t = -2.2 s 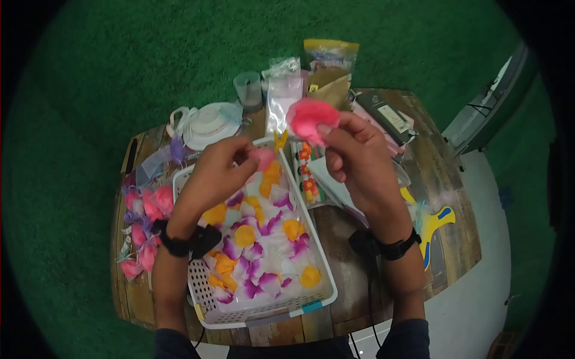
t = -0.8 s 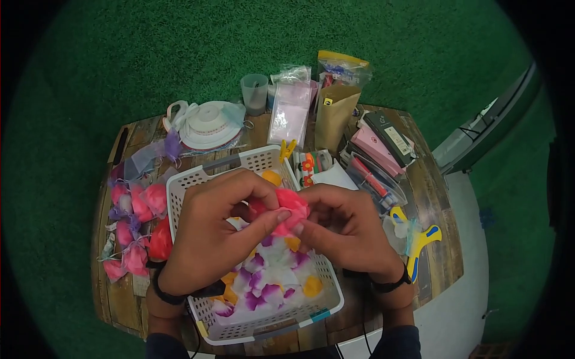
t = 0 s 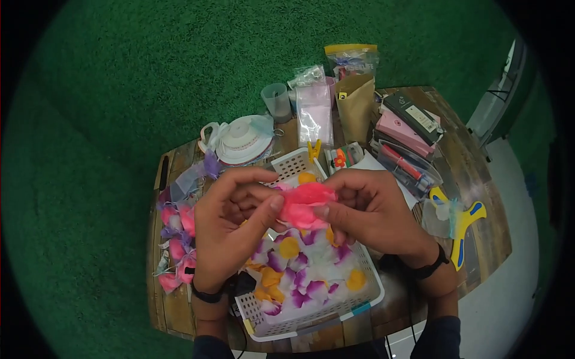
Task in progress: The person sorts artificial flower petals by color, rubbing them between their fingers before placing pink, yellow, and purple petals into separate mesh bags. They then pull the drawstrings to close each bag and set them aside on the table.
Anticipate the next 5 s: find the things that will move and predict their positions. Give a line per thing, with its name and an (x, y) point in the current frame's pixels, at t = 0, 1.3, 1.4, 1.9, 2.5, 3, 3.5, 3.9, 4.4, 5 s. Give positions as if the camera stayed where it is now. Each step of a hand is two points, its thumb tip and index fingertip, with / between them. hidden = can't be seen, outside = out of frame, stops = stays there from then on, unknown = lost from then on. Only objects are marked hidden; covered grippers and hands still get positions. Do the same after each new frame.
stack of pink petals: (305, 205) (343, 153) (345, 149) (332, 162) (331, 170) (322, 172) (336, 170) (345, 157) stops
pale pink petal: hidden (303, 192) (291, 187) (346, 192) (333, 181) hidden hidden hidden hidden hidden
left hand: (281, 202)/(277, 177) (293, 192)/(291, 188) (287, 187)/(282, 183) (330, 194)/(328, 187) (326, 179)/(313, 164) (321, 175)/(314, 146) (324, 177)/(323, 161) (338, 259)/(341, 254) (336, 254)/(341, 243) (326, 242)/(322, 240)
right hand: (321, 210)/(314, 204) (352, 162)/(349, 147) (354, 158)/(350, 143) (339, 175)/(332, 164) (341, 180)/(331, 170) (324, 200)/(321, 178) (347, 174)/(340, 163) (358, 161)/(351, 150) (361, 162)/(355, 147) (356, 162)/(351, 148)

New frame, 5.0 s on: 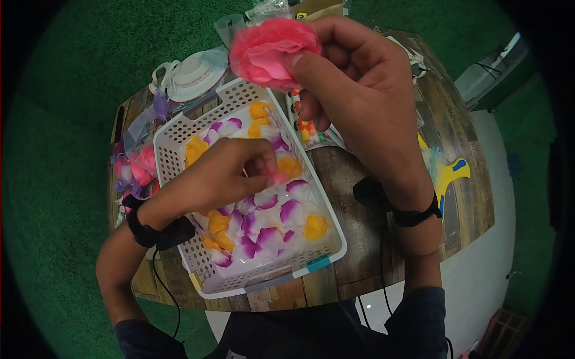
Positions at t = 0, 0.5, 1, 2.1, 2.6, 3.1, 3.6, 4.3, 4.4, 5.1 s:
stack of pink petals: (274, 55) (293, 32) (275, 45) (207, 146) (189, 176) (198, 183) (258, 122) (262, 105) (252, 112) (202, 183)
pale pink petal: (278, 178) (250, 80) hidden hidden hidden hidden hidden hidden hidden hidden
pale pink mesh drawstring bag of pink petals: (149, 159) (149, 159) (149, 159) (149, 159) (149, 159) (149, 159) (149, 159) (122, 136) (117, 146) (198, 202)
left hand: (271, 181)/(266, 178) (241, 82)/(242, 92) (272, 65)/(280, 66) (184, 151)/(196, 128) (176, 195)/(189, 168) (193, 198)/(202, 186) (125, 143)/(121, 132) (132, 153)/(131, 134) (129, 159)/(131, 129) (202, 221)/(200, 165)
right hand: (289, 58)/(284, 44) (309, 41)/(306, 24) (292, 58)/(295, 45) (238, 144)/(216, 130) (230, 184)/(200, 187) (196, 202)/(204, 165) (261, 127)/(262, 110) (267, 109)/(266, 93) (260, 114)/(256, 98) (243, 187)/(210, 171)

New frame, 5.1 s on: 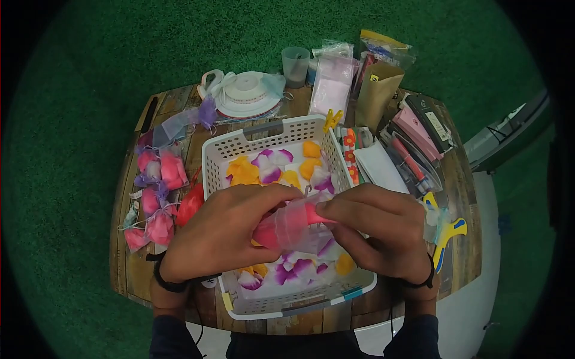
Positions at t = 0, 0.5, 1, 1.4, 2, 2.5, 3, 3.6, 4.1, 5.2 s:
stack of pink petals: (307, 215) (303, 221) (305, 223) (297, 253) (302, 251) (306, 248) (329, 229) (316, 264) (318, 239) (300, 252)
pale pink mesh drawstring bag of pink petals: (283, 229) (286, 237) (288, 246) (288, 247) (302, 250) (281, 235) (281, 222) (272, 222) (279, 221) (288, 232)
left hand: (280, 247)/(296, 196) (301, 266)/(301, 215) (290, 220)/(293, 224) (293, 221)/(292, 228) (289, 238)/(302, 224) (271, 236)/(271, 163) (265, 230)/(281, 194) (253, 201)/(275, 182) (298, 262)/(286, 185) (293, 231)/(293, 205)
right hand: (341, 224)/(328, 207) (330, 232)/(320, 215) (328, 233)/(318, 217) (319, 257)/(312, 242) (315, 271)/(306, 264) (321, 266)/(316, 254) (338, 247)/(340, 232) (321, 266)/(316, 253) (322, 250)/(325, 175) (312, 263)/(329, 248)

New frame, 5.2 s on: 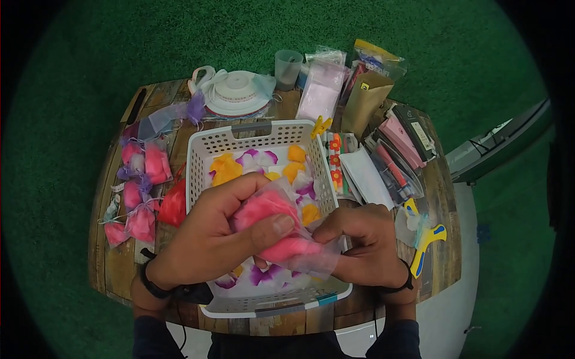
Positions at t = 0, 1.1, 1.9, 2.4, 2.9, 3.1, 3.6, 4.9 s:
stack of pink petals: (293, 249) (301, 217) (298, 223) (305, 245) (294, 255) (293, 242) hidden hidden
pale pink mesh drawstring bag of pink petals: (280, 229) (277, 210) (276, 216) (289, 236) (287, 243) (288, 234) (319, 239) (319, 252)
left hand: (289, 226)/(287, 202) (295, 233)/(287, 182) (292, 238)/(280, 188) (298, 257)/(295, 207) (276, 256)/(280, 227) (272, 243)/(282, 219) (293, 232)/(298, 172) (304, 273)/(305, 227)
right hand: (303, 260)/(320, 245) (320, 233)/(326, 177) (320, 247)/(316, 227) (328, 235)/(329, 180) (370, 235)/(363, 234) (381, 202)/(373, 221) (384, 198)/(362, 209) (324, 243)/(317, 244)

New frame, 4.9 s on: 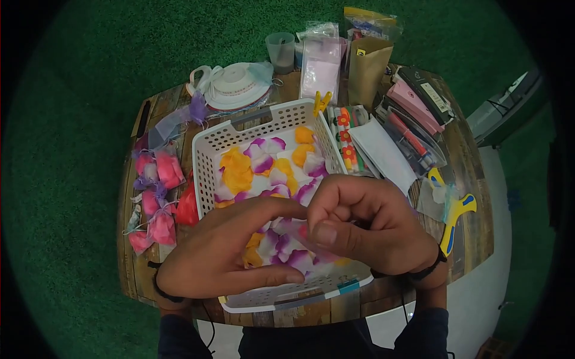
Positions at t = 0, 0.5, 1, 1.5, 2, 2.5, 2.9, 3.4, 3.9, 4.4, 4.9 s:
pale pink mesh drawstring bag of pink petals: (310, 242) (295, 253) (261, 270) (242, 268) (257, 247) (254, 256) (256, 262) (279, 247) (271, 237) (277, 234) (292, 263)
left hand: (300, 266)/(299, 215) (277, 236)/(286, 224) (233, 211)/(232, 225) (249, 266)/(243, 236) (279, 233)/(275, 215) (262, 215)/(260, 204) (287, 237)/(283, 211) (287, 253)/(279, 247) (268, 221)/(264, 212) (269, 218)/(263, 207) (289, 248)/(285, 234)
right hand: (314, 233)/(309, 234) (361, 196)/(346, 195) (352, 217)/(327, 201) (329, 228)/(321, 214) (318, 252)/(309, 240) (328, 230)/(327, 225) (332, 247)/(329, 241) (339, 263)/(334, 256) (367, 147)/(355, 134) (365, 183)/(350, 145) (317, 250)/(294, 166)

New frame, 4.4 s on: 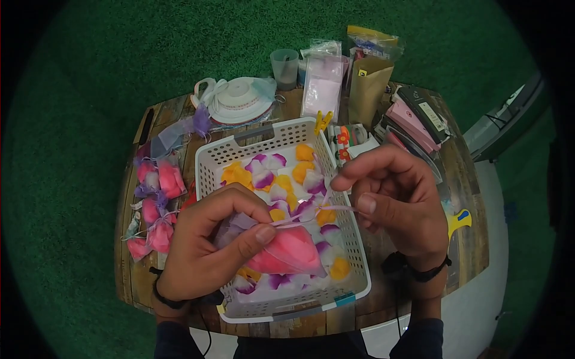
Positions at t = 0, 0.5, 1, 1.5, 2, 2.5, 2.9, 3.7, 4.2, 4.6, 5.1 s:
pale pink mesh drawstring bag of pink petals: (280, 249) (294, 276) (308, 275) (296, 280) (251, 171) (225, 149) (213, 135) (238, 170) (249, 237) (249, 227) (240, 234)
left hand: (272, 233)/(267, 222) (290, 261)/(287, 248) (282, 269)/(291, 255) (259, 269)/(264, 255) (203, 177)/(201, 173) (190, 188)/(185, 168) (199, 199)/(187, 182) (209, 199)/(198, 181) (236, 217)/(230, 200) (239, 215)/(235, 197) (237, 218)/(234, 204)
right hand: (362, 203)/(350, 168) (316, 263)/(298, 187) (336, 259)/(331, 254) (283, 214)/(280, 211) (233, 209)/(223, 201) (200, 199)/(224, 222) (221, 183)/(219, 212) (252, 232)/(238, 227) (255, 205)/(252, 201) (264, 194)/(259, 189) (253, 198)/(254, 184)

